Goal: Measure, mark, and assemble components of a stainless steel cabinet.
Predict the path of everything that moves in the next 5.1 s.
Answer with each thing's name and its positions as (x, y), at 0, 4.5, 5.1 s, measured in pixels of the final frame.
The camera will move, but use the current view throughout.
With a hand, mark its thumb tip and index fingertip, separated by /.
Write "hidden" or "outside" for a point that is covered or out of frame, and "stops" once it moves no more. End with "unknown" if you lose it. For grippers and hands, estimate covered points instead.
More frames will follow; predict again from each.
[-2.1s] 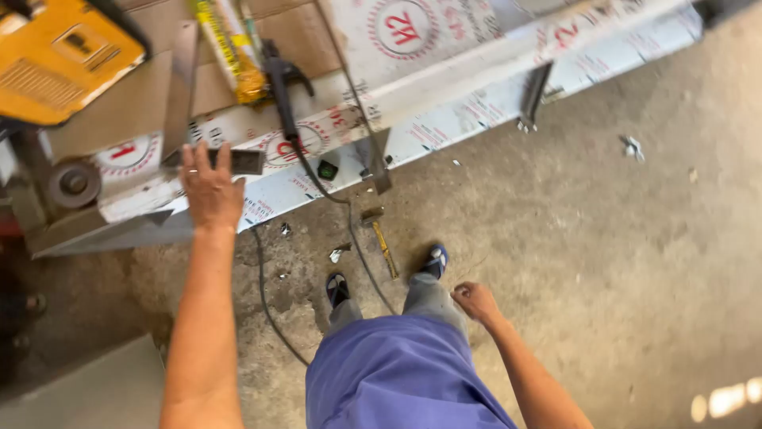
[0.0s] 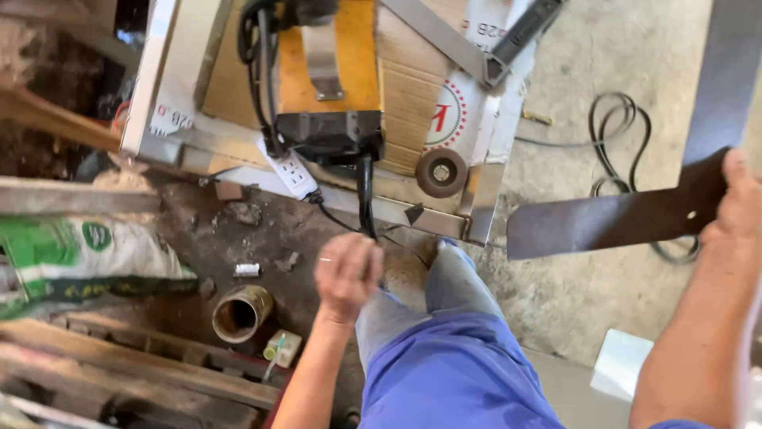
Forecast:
large L-shaped steel square: (700, 191) (554, 230) (508, 28)
left hand: (374, 245)/(367, 238) (471, 250)/(452, 222) (419, 227)/(398, 211)
right hand: (725, 155)/(722, 162) (565, 239)/(556, 245) outside

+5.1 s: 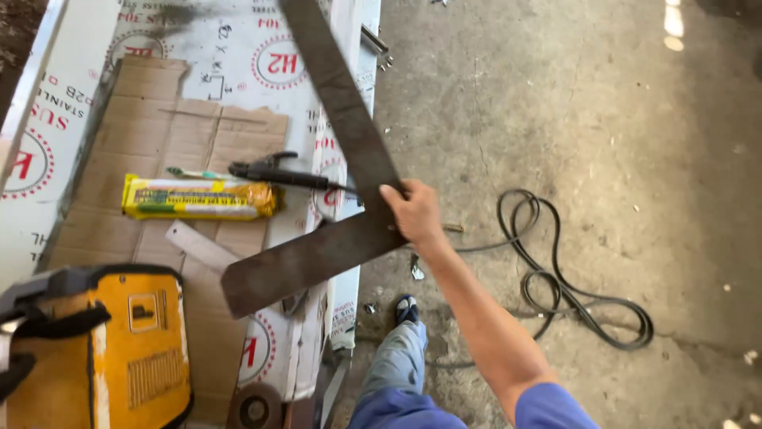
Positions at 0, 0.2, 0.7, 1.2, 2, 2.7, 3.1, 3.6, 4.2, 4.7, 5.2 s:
large L-shaped steel square: (363, 191) (308, 177) (221, 173) (221, 173) hidden hidden hidden hidden hidden hidden hidden
right hand: (387, 191)/(396, 191) (338, 149)/(347, 155) (362, 116)/(357, 122) outside outside outside outside outside outside outside outside

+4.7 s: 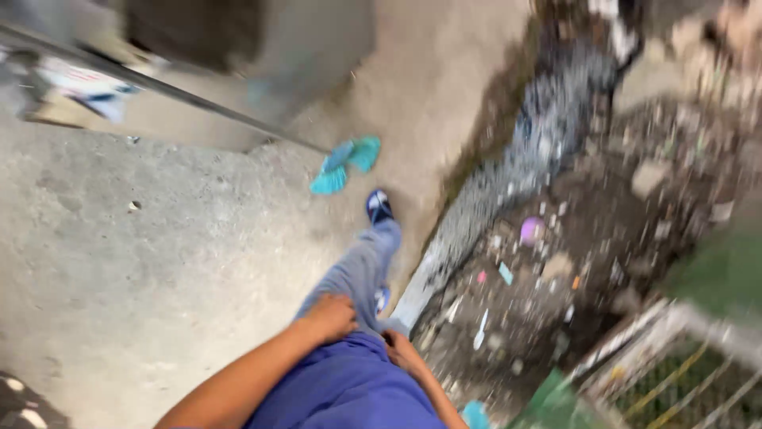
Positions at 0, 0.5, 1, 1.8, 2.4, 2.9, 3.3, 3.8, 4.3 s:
left hand: (354, 323)/(352, 312) (376, 179)/(374, 191) (401, 68)/(408, 80) (342, 75)/(337, 58) (339, 80)/(333, 71) (343, 79)/(338, 73) (344, 76)/(341, 71) (342, 77)/(343, 68) (337, 76)/(331, 66)
right hand: (380, 339)/(380, 336) (423, 166)/(424, 165) outside (339, 31)/(335, 49) (344, 13)/(341, 27) (353, 12)/(350, 27) (357, 13)/(353, 28) (354, 12)/(350, 26) outside/(355, 13)

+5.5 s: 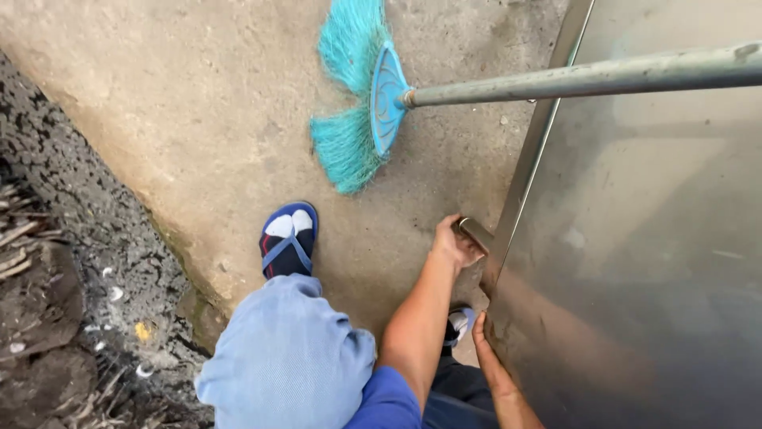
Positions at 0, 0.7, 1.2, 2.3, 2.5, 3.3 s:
left hand: (461, 210)/(474, 218) (460, 212)/(474, 219) (462, 209)/(469, 215) (462, 217)/(479, 219) (464, 218)/(478, 223) (436, 235)/(446, 238)
right hand: (519, 324)/(511, 304) (518, 329)/(510, 308) (517, 325)/(509, 305) (525, 331)/(516, 311) (529, 332)/(518, 312) outside

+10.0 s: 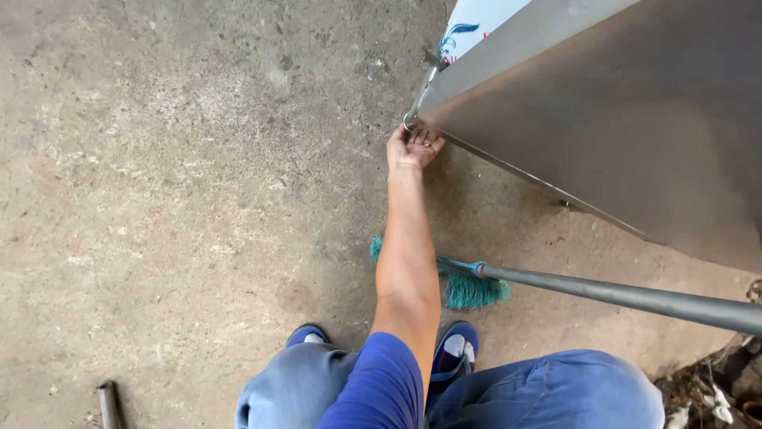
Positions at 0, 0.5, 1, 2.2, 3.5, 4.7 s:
round adjustable cabinet foot: (412, 124) (419, 127) (421, 127) (426, 131) stops
left hand: (402, 123)/(416, 119) (410, 124)/(418, 128) (410, 125)/(421, 119) (412, 130)/(423, 127) stops

